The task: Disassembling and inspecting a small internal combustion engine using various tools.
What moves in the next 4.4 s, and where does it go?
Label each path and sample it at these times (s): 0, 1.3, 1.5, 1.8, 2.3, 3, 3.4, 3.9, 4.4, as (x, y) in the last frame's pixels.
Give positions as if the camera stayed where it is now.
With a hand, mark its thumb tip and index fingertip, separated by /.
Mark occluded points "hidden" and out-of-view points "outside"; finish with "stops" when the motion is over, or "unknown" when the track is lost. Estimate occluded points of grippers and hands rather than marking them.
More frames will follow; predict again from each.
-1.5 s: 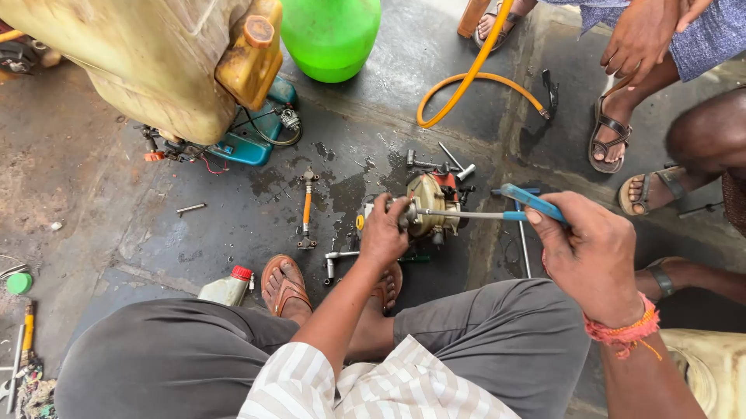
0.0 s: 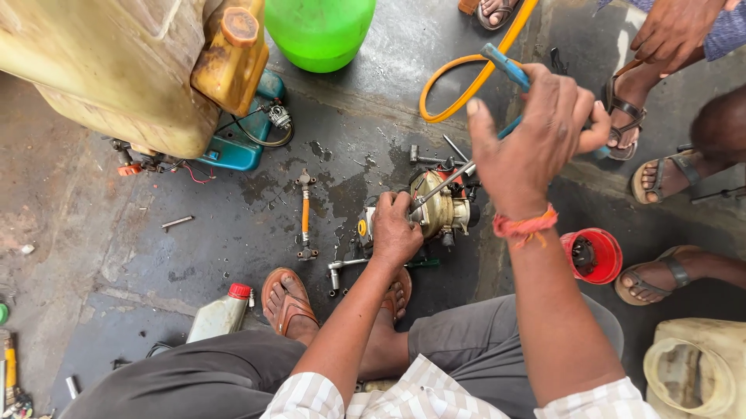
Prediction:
blue T-handle socket wrench: (476, 159) (507, 165) (505, 139) (505, 133) (513, 161) (352, 213) (352, 213) (369, 245) (548, 266)
small engine with pump and red cover: (431, 209) (433, 208) (440, 204) (445, 207) (456, 209) (456, 209) (402, 178) (401, 186) (438, 205)
left hand: (412, 224)/(409, 205) (416, 221)/(415, 202) (423, 213)/(417, 199) (435, 203)/(426, 186) (464, 181)/(456, 171) (370, 176)/(336, 162) (364, 171)/(322, 187) (349, 178)/(349, 189) (408, 199)/(396, 184)
right hand: (479, 105)/(524, 71) (578, 43)/(573, 45) (528, 104)/(512, 106) (564, 94)/(514, 86) (562, 125)/(549, 97) (383, 247)/(387, 238) (323, 268)/(314, 254) (336, 291)/(336, 288) (523, 295)/(515, 277)

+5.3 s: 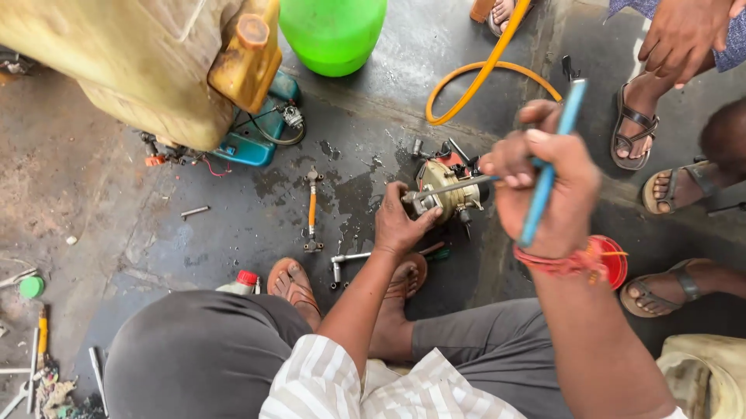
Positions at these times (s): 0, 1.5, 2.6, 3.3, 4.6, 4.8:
blue T-handle socket wrench: (485, 179) (434, 136) (387, 126) (420, 104) (463, 123) (469, 121)
small engine with pump and red cover: (438, 192) (422, 188) (408, 175) (430, 185) (442, 185) (442, 184)
left hand: (439, 211)/(406, 189) (440, 205)/(409, 183) (402, 181)/(379, 174) (440, 206)/(417, 179) (444, 191)/(428, 189) (440, 188)/(425, 188)
right hand: (544, 137)/(528, 122) (463, 47)/(463, 58) (382, 47)/(403, 51) (403, 46)/(393, 59) (511, 69)/(481, 68) (491, 84)/(486, 80)

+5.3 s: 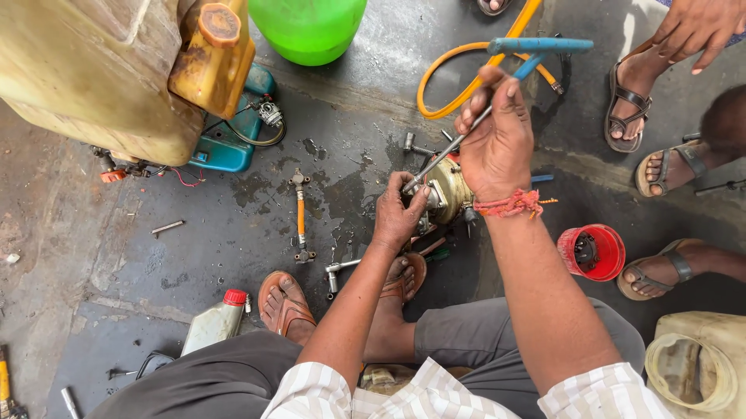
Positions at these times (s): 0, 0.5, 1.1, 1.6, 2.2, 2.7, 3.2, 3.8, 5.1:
blue T-handle socket wrench: (478, 122) (470, 125) (444, 112) (449, 93) (463, 104) (443, 103) (441, 104) (443, 96) (520, 165)
left hand: (427, 189)/(415, 183) (422, 186)/(410, 187) (420, 187)/(405, 190) (417, 189)/(404, 192) (419, 192)/(404, 195) (418, 190)/(408, 186) (415, 188)/(408, 182) (415, 190)/(407, 183) (426, 197)/(422, 189)
right hand: (512, 86)/(493, 83) (515, 88)/(514, 61) (517, 47)/(455, 58) (455, 80)/(476, 42) (492, 29)/(447, 44) (498, 44)/(467, 33) (457, 73)/(493, 19) (455, 78)/(463, 44) (619, 122)/(570, 121)

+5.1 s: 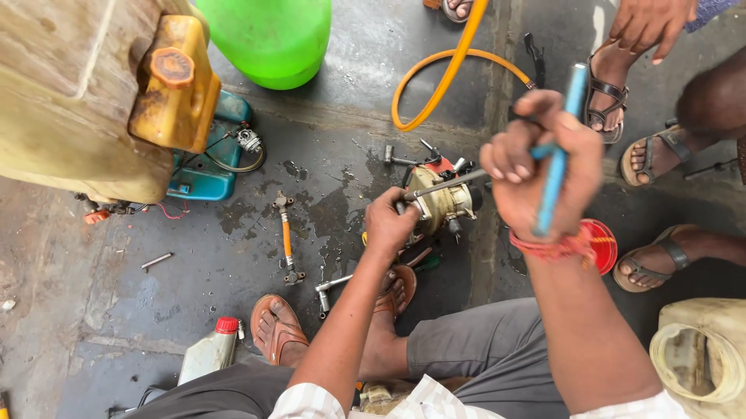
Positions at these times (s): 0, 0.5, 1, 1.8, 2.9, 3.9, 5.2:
blue T-handle socket wrench: (486, 172) (414, 143) (378, 129) (441, 143) (452, 116) (526, 244) (445, 287)
small engine with pump and red cover: (431, 204) (422, 204) (420, 202) (429, 206) (428, 199) (433, 203) (402, 218)
left hand: (413, 205)/(409, 197) (419, 208)/(415, 203) (415, 204)/(409, 200) (434, 202)/(423, 189) (419, 194)/(411, 189) (425, 200)/(411, 189) (381, 200)/(381, 196)
right hand: (577, 121)/(529, 124) (482, 52)/(450, 65) (434, 118)/(428, 102) (511, 68)/(470, 76) (516, 43)/(469, 47) (520, 250)/(509, 233) (386, 187)/(399, 187)

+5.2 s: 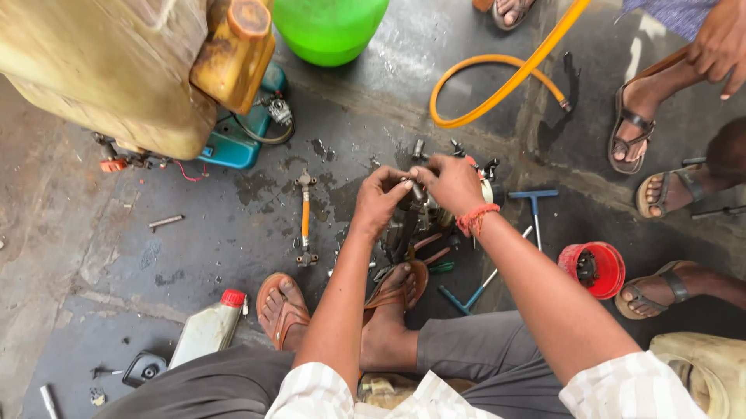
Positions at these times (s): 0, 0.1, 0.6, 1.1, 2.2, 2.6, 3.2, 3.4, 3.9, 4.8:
small engine with pump and red cover: (443, 204) (443, 204) (443, 204) (443, 204) (443, 204) (443, 204) (438, 199) (446, 190) (441, 193) (483, 188)
small metal flange fitting: hidden hidden hidden hidden hidden (411, 191) (411, 191) (411, 191) (411, 191) (439, 183)
black hose with metal end fitting: (409, 223) (412, 225) (413, 223) (413, 224) (413, 226) (410, 231) (420, 240) (423, 243) (430, 249) (456, 241)
long dark bolt: hidden hidden hidden (400, 183) hidden hidden hidden (305, 290) stops
left hand: (409, 184)/(409, 180) (409, 185)/(414, 180) (411, 182)/(417, 176) (418, 187)/(410, 178) (389, 163)/(403, 166) (375, 161)/(411, 174) (387, 156)/(422, 180) (380, 158)/(416, 178) (396, 160)/(420, 185) (411, 208)/(422, 192)
right hand: (416, 172)/(427, 174) (421, 175)/(425, 170) (430, 177)/(430, 172) (430, 178)/(428, 174) (412, 173)/(425, 164) (434, 176)/(433, 181) (392, 235)/(394, 215) (407, 198)/(418, 172) (454, 254)/(471, 241) (477, 231)/(468, 206)

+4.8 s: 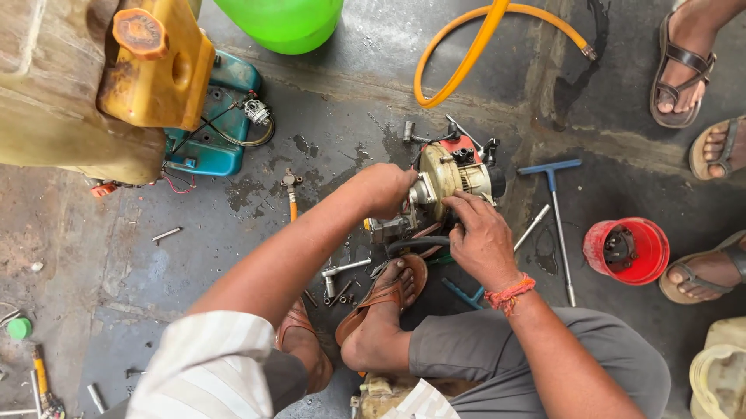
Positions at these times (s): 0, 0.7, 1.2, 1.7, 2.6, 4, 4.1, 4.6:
small engine with pump and red cover: (443, 186) (439, 188) (431, 190) (442, 192) (458, 246) (453, 252) stops
small metal flange fitting: (411, 178) (313, 237) (254, 272) stops
left hand: (394, 204)/(406, 185) (289, 231)/(270, 217) (383, 196)/(362, 187) (412, 216)/(399, 211) (430, 306)/(420, 294) (424, 308)/(440, 312) stops
right hand: (460, 227)/(448, 200) (452, 229)/(445, 203) (446, 229)/(442, 204) (451, 225)/(457, 218) (485, 219)/(499, 214) (483, 237)/(505, 235) stops

